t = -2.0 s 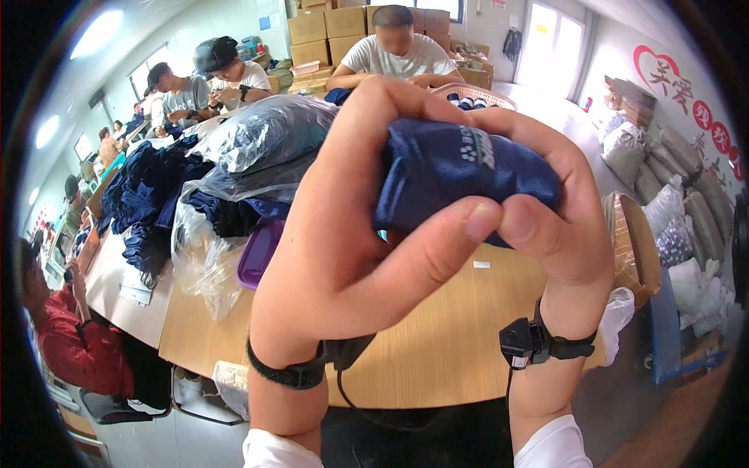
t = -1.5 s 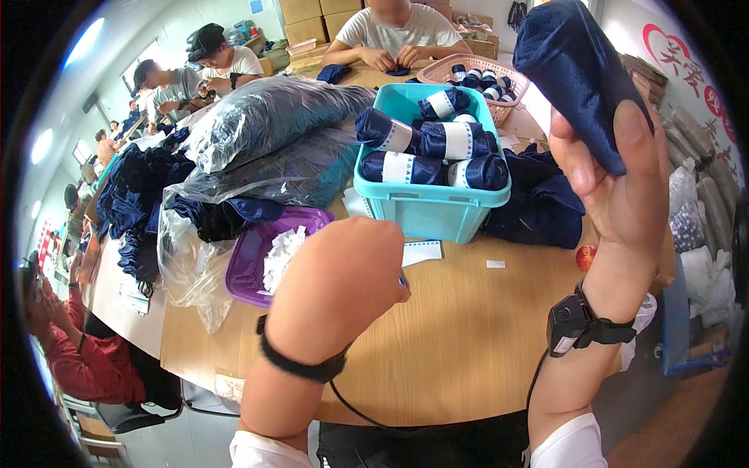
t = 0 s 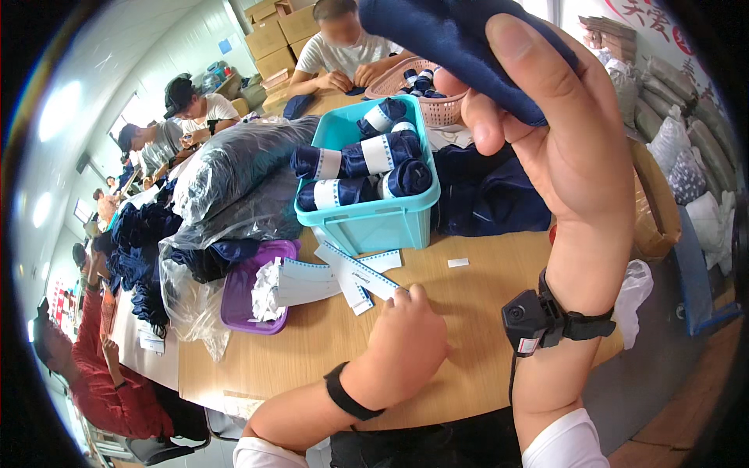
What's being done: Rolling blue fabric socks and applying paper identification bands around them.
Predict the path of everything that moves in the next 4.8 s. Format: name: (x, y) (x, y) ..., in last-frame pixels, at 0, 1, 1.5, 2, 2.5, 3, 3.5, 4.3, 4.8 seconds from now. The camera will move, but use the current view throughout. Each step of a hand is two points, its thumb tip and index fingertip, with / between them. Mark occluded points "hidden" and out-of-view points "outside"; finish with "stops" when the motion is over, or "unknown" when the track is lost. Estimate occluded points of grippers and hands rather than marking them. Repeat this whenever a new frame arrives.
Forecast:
rolled navy fabric sock bundle: (462, 47) (493, 47) (495, 50) (465, 57) (375, 143) (324, 192) (326, 197) (361, 133) (355, 140)
white paper band with blue edge: (360, 273) (347, 265) (368, 261) (396, 231) (327, 197) (300, 187) (315, 221) (350, 193) (340, 219)
left hand: (444, 343)/(416, 329) (402, 300)/(397, 292) (395, 281)/(391, 268) (384, 235)/(372, 190) (329, 198)/(298, 159) (302, 187)/(264, 155) (292, 181)/(263, 158) (340, 217)/(270, 179) (373, 255)/(360, 273)
right hand: outside/(435, 42) (523, 45)/(485, 42) (526, 44)/(484, 40) (510, 55)/(451, 36) (378, 165)/(361, 115) (300, 215)/(306, 174) (309, 222)/(310, 183) (374, 117)/(347, 124) (368, 132)/(344, 130)

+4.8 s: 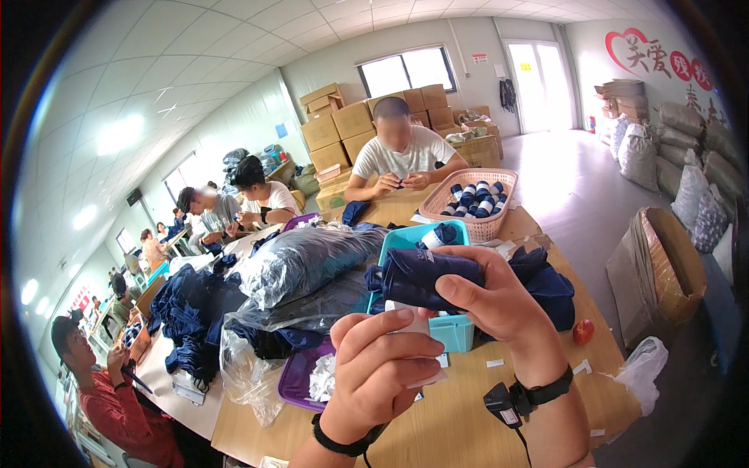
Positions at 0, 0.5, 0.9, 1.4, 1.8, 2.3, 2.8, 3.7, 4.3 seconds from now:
rolled navy fabric sock bundle: (428, 278) (419, 277) (404, 287) (398, 299) (397, 297) (397, 293) (452, 288) (389, 355) (389, 334)
white paper band with blue edge: (415, 333) (386, 365) (376, 349) (382, 328) (386, 317) (396, 313) (451, 312) (363, 296) (354, 278)
left hand: (436, 358)/(428, 370) (394, 337)/(395, 339) (369, 328)/(375, 332) (393, 327)/(328, 294) (399, 313)/(342, 279) (410, 323)/(347, 285) (364, 320)/(462, 378) (352, 315)/(372, 313) (388, 353)/(378, 301)
right hand: (441, 278)/(418, 266) (413, 300)/(407, 265) (393, 317)/(394, 262) (399, 331)/(381, 263) (411, 332)/(383, 277) (403, 301)/(398, 269) (446, 319)/(462, 241) (376, 379)/(382, 335) (380, 370)/(391, 307)

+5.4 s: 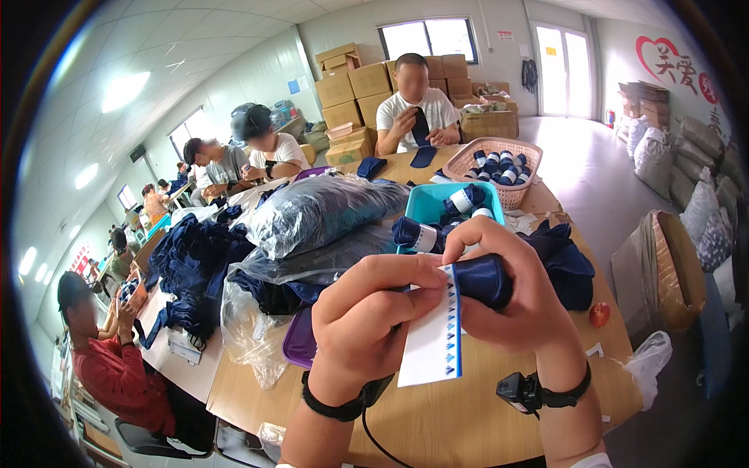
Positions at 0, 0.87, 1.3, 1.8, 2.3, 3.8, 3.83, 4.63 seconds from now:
rolled navy fabric sock bundle: (459, 284) (465, 280) (474, 275) (480, 271) (485, 266) (477, 302) (478, 302) (455, 317)
white paper band with blue edge: (434, 333) (433, 330) (449, 315) (513, 320) (501, 276) (462, 308) (463, 309) (441, 321)
left hand: (444, 300)/(433, 296) (463, 322)/(447, 296) (460, 317)/(453, 293) (490, 312)/(479, 290) (472, 300)/(471, 265) (454, 334)/(459, 298) (455, 334)/(459, 300) (420, 305)/(431, 291)
right hand: (448, 308)/(452, 262) (446, 308)/(459, 255) (459, 303)/(473, 251) unknown

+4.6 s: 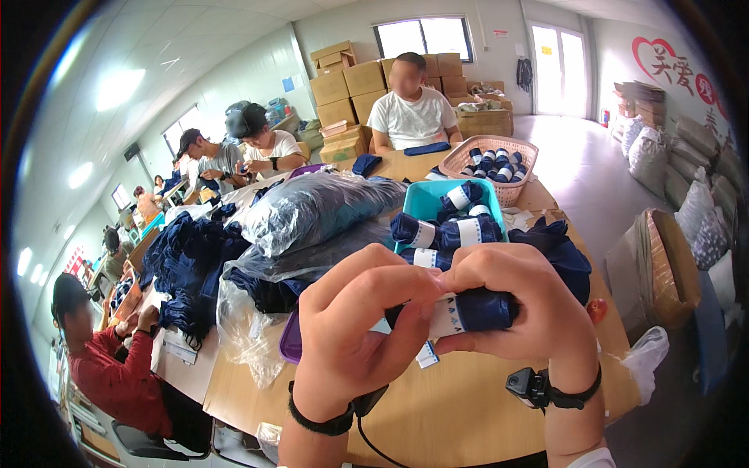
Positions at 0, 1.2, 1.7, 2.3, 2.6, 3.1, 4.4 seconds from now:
rolled navy fabric sock bundle: (459, 312) (455, 282) (453, 272) (471, 278) (482, 275) (490, 249) (497, 253)
white paper band with blue edge: (445, 317) (446, 282) (443, 278) (455, 281) (464, 277) (474, 248) (495, 251)
left hand: (424, 301)/(435, 286) (433, 280)/(445, 264) (430, 275)/(440, 260) (445, 288)/(451, 275) (448, 281)/(458, 269) (447, 264)/(449, 271) (387, 270)/(390, 268)
right hand: (438, 346)/(450, 291) (435, 317)/(452, 264) (436, 310)/(452, 254) (450, 315)/(470, 259) (461, 309)/(480, 255) (463, 283)/(493, 229) (486, 276)/(499, 238)

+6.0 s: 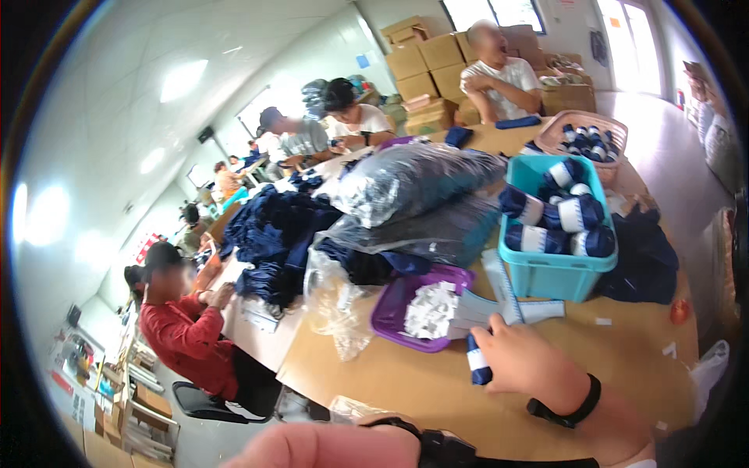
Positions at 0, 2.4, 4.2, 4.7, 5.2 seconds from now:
rolled navy fabric sock bundle: (480, 357) (552, 183) stops
white paper band with blue edge: (476, 359) (560, 181) stops

